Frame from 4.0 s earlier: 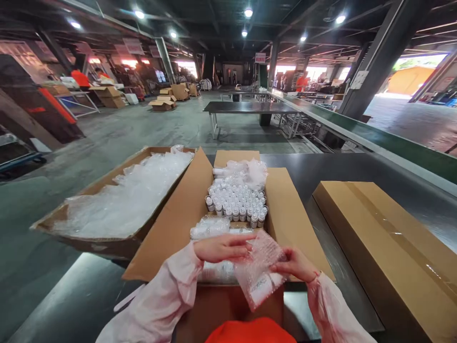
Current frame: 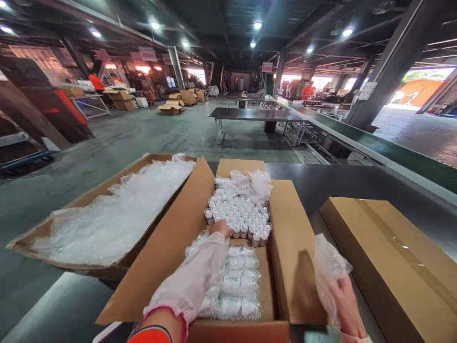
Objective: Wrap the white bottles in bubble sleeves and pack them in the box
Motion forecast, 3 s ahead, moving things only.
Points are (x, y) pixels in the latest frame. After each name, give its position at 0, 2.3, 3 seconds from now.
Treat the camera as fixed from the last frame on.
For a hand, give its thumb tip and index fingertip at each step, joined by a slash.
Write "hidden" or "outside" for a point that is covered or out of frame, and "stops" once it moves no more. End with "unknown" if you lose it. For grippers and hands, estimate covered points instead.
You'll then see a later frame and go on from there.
bubble sleeve: (330, 272) hidden (274, 314)

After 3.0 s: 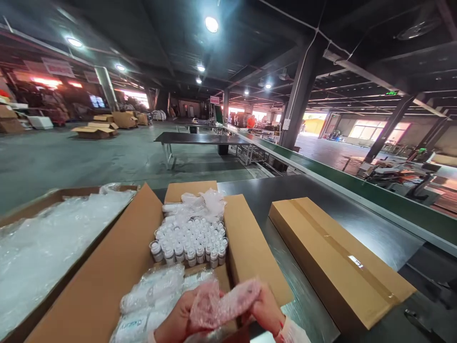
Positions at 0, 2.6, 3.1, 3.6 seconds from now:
bubble sleeve: hidden hidden (230, 249) (256, 263)
right hand: (235, 299)/(233, 298) (210, 266)/(214, 251) (237, 250)/(236, 251) (254, 256)/(255, 260)

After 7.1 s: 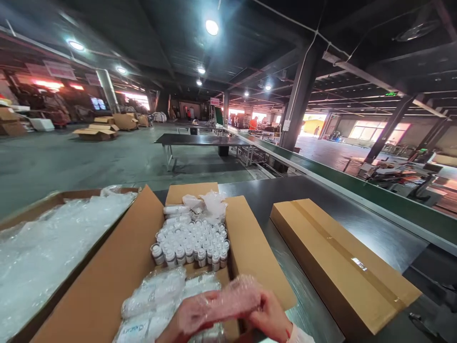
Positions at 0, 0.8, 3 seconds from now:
bubble sleeve: (227, 302) (213, 276) hidden
white bottle: (232, 304) (212, 277) hidden
left hand: (214, 315)/(217, 302) (201, 284)/(204, 274) (187, 203)/(189, 207)
right hand: (237, 313)/(236, 306) (224, 273)/(224, 268) (208, 262)/(206, 260)

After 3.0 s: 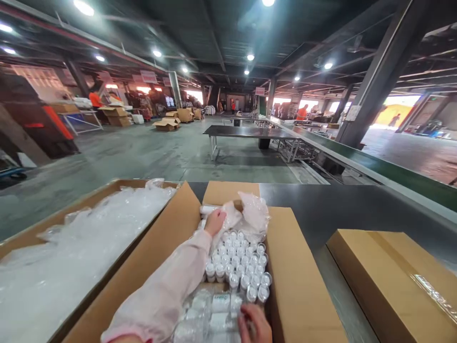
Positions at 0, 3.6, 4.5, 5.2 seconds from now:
bubble sleeve: (229, 217) outside outside outside
left hand: (223, 214)/(225, 219) outside unknown
right hand: (241, 316)/(239, 309) outside outside outside

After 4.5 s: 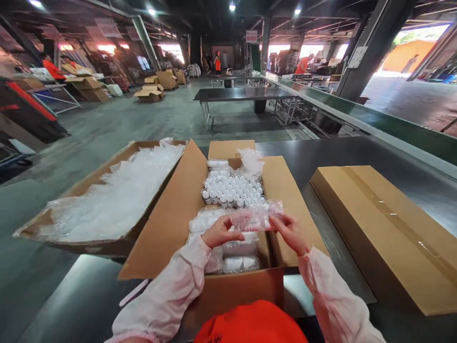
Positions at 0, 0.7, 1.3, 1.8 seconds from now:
bubble sleeve: (255, 218) (238, 260) hidden hidden
white bottle: (253, 222) (238, 262) hidden hidden
bubble sleeve: hidden hidden (250, 158) (239, 185)
right hand: (270, 218)/(267, 220) (245, 264)/(244, 256) unknown

